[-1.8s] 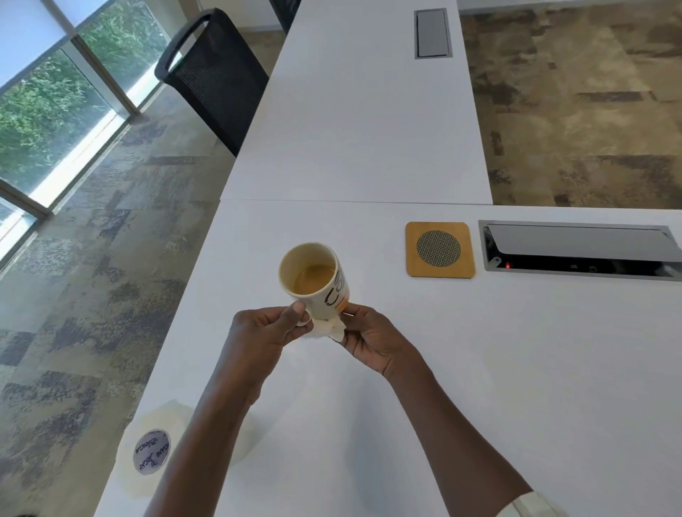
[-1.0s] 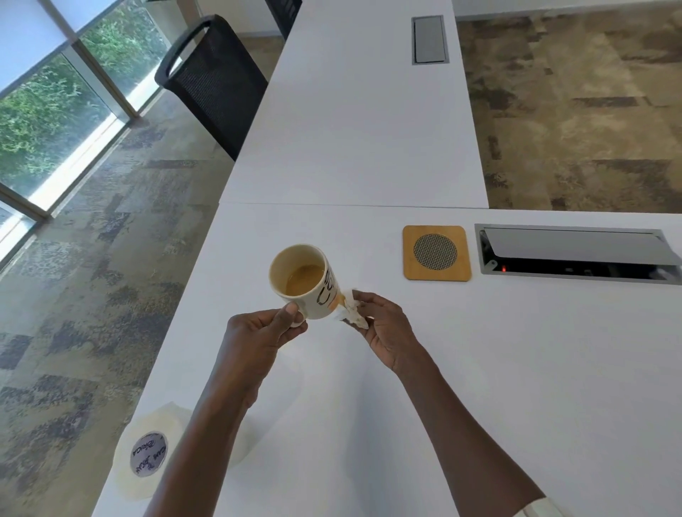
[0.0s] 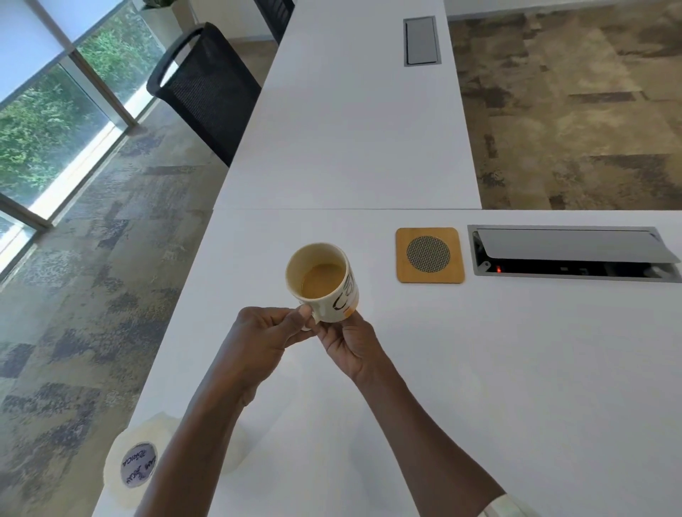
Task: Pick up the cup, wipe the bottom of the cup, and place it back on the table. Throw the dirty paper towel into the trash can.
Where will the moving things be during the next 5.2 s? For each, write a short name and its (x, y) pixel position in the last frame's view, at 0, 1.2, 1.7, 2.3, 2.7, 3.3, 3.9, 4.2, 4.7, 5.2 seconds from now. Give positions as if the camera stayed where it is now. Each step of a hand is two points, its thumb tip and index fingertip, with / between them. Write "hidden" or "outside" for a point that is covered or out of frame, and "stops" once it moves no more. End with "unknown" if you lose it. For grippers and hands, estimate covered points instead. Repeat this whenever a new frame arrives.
cream coffee mug: (323, 281) (315, 286) (299, 292) (285, 289) (269, 302) (271, 304) (266, 306) (271, 309) stops
crumpled white paper towel: (323, 326) hidden (332, 329) (305, 330) (350, 315) (387, 339) (376, 333) (383, 341) (400, 385) (433, 441)
left hand: (312, 305)/(322, 322) (301, 313)/(312, 324) (283, 316)/(295, 328) (270, 311)/(282, 323) (267, 322)/(271, 326) (269, 322)/(276, 328) (269, 324)/(275, 329) (321, 372)/(319, 370) (401, 396)/(406, 378) (426, 438)/(448, 442)
right hand: (320, 300)/(318, 281) (304, 318)/(296, 298) (330, 329)/(318, 310) (301, 333)/(292, 315) (349, 325)/(344, 307) (392, 353)/(385, 336) (379, 350)/(373, 331) (388, 352)/(381, 336) (406, 406)/(392, 392) (444, 462)/(434, 450)

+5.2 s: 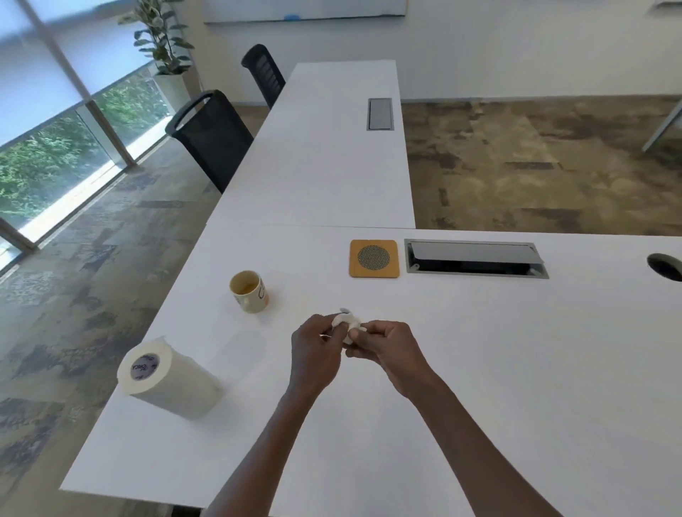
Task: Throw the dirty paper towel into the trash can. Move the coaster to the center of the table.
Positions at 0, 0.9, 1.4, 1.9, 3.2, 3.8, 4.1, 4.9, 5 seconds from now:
crumpled white paper towel: (345, 323) (323, 349) (203, 468) hidden hidden hidden hidden hidden hidden
left hand: (342, 324)/(353, 320) (320, 374)/(321, 352) (116, 490)/(112, 464) outside (179, 446)/(174, 417) (309, 341)/(287, 316) (327, 312)/(308, 290) (343, 266)/(338, 260) (345, 267)/(340, 260)
right hand: (350, 331)/(348, 333) (323, 361)/(325, 357) (220, 466)/(201, 463) outside/(119, 505) (292, 429)/(305, 399) (409, 346)/(418, 324) (414, 322)/(420, 303) (394, 269)/(400, 267) (393, 266)/(400, 267)

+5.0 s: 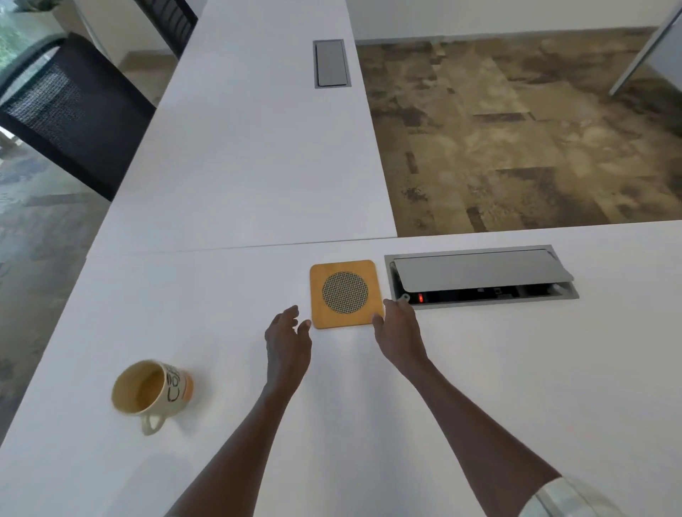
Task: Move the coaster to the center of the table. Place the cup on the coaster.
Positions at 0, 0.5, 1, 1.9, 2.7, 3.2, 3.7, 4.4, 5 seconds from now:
square wooden coaster with mesh center: (345, 293) (345, 294) (351, 297) (355, 422) (354, 438) stops
left hand: (304, 323)/(296, 310) (313, 328)/(319, 317) (314, 338)/(318, 314) (313, 476)/(314, 442) (306, 501)/(324, 476) (309, 500)/(327, 486) (308, 495)/(314, 468) (143, 417)/(152, 422) (154, 422)/(151, 450)
right hand: (376, 314)/(385, 310) (368, 312)/(379, 307) (376, 329)/(391, 310) (385, 464)/(400, 436) (384, 481)/(400, 456) (385, 479)/(399, 457) (385, 478)/(393, 469) (214, 403)/(212, 371) (194, 400)/(164, 374)

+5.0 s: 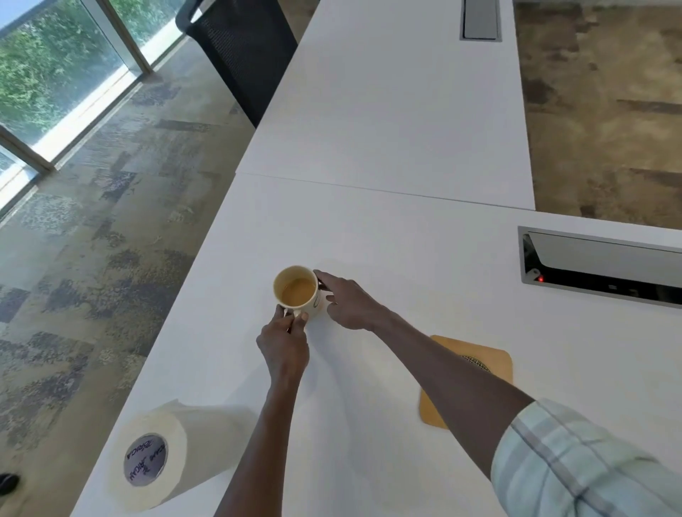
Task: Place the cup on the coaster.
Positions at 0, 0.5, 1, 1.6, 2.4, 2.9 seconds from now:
cream coffee mug: (298, 290) (360, 306) (448, 345) (476, 371) (479, 377) (482, 380)
left hand: (300, 317)/(302, 337) (358, 337)/(357, 368) (445, 383)/(436, 413) (471, 407)/(467, 437) (477, 414)/(471, 430) (480, 416)/(482, 442)
right hand: (338, 308)/(313, 281) (408, 326)/(375, 291) (499, 375)/(464, 335) (527, 402)/(494, 363) (528, 415)/(501, 369) (532, 421)/(500, 370)

